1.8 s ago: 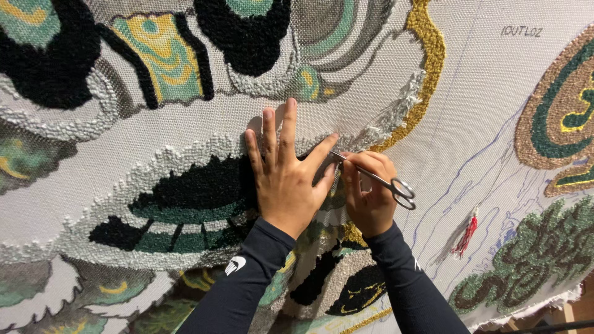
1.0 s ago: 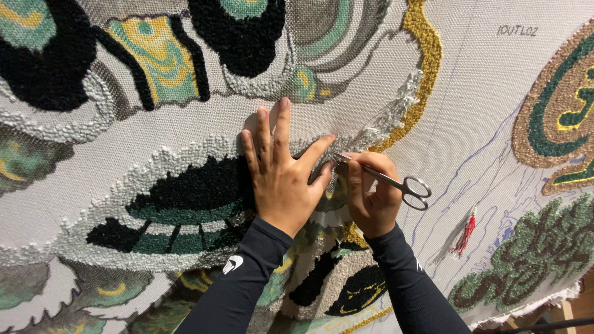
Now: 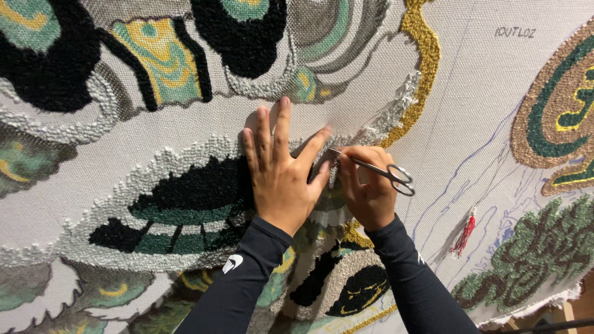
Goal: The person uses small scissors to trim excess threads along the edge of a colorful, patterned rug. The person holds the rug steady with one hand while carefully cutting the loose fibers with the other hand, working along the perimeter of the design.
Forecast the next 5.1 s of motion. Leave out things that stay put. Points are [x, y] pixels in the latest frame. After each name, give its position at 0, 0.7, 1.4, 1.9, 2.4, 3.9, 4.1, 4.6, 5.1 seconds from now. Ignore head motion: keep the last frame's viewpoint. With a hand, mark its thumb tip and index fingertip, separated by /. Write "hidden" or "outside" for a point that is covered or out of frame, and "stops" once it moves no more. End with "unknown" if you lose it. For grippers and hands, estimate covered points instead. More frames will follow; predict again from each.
small silver scissors: [374, 169] [383, 172] [386, 172] [385, 171] [374, 170] [378, 170] [383, 171] [383, 170] [371, 170]

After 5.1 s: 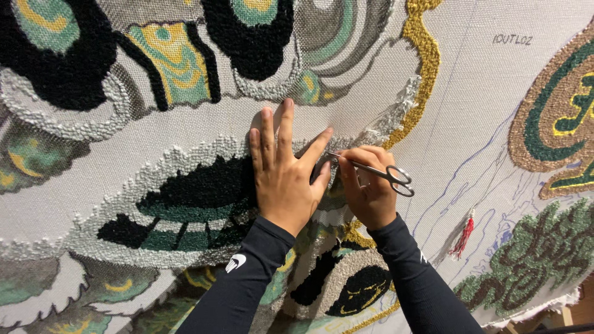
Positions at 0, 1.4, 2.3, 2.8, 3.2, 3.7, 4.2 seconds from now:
small silver scissors: [374, 171] [388, 173] [388, 173] [399, 176] [382, 174] [386, 173] [390, 175]
right hand: [342, 159]/[345, 154] [352, 163]/[355, 158] [352, 163]/[356, 157] [363, 166]/[365, 159] [351, 161]/[353, 157] stops

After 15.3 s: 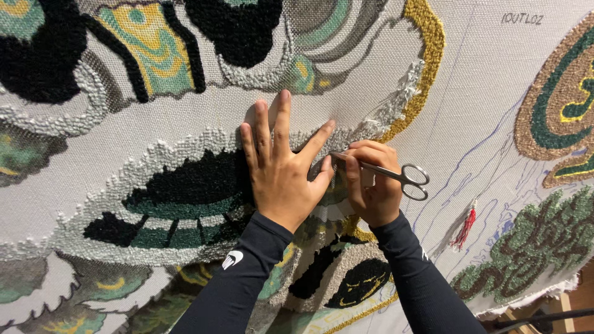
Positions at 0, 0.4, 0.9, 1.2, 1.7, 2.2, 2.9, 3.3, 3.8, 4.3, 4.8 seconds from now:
small silver scissors: [382, 172] [385, 173] [389, 170] [423, 192] [399, 228] [395, 224] [421, 177] [418, 134] [442, 118] [448, 110] [451, 109]
left hand: [327, 157]/[333, 123] [329, 159]/[332, 123] [330, 166]/[320, 115] [335, 175]/[309, 120] [332, 233]/[314, 191] [333, 238]/[313, 201] [348, 223]/[336, 186] [343, 193]/[337, 155] [343, 170]/[345, 130] [345, 161]/[344, 122] [356, 160]/[353, 122]
right hand: [349, 157]/[353, 153] [350, 158]/[353, 154] [355, 158]/[358, 153] [398, 181]/[393, 176] [385, 220]/[381, 211] [378, 218]/[377, 207] [404, 175]/[399, 165] [396, 140]/[404, 129] [415, 126]/[415, 118] [427, 115]/[423, 108] [431, 116]/[425, 108]

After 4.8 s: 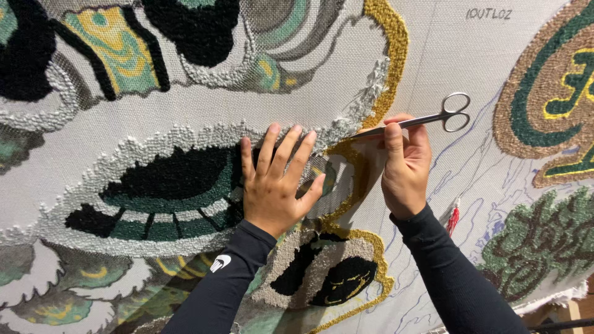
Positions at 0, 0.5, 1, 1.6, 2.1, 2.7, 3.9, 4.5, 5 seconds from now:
small silver scissors: [412, 122] [417, 150] [379, 168] [360, 166] [364, 166] [357, 168] [361, 165] [362, 164] [356, 164]
left hand: [322, 175]/[313, 136] [326, 198]/[323, 164] [336, 207]/[315, 155] [333, 206]/[312, 157] [321, 207]/[307, 155] [320, 208]/[305, 157] [318, 199]/[302, 151] [316, 187]/[298, 140] [309, 181]/[297, 137]
right hand: [393, 129]/[388, 122] [395, 156]/[391, 147] [343, 164]/[341, 150] [327, 161]/[325, 150] [330, 159]/[329, 150] [327, 156]/[326, 148] [329, 153]/[329, 149] [328, 152]/[326, 148] [323, 152]/[321, 148]

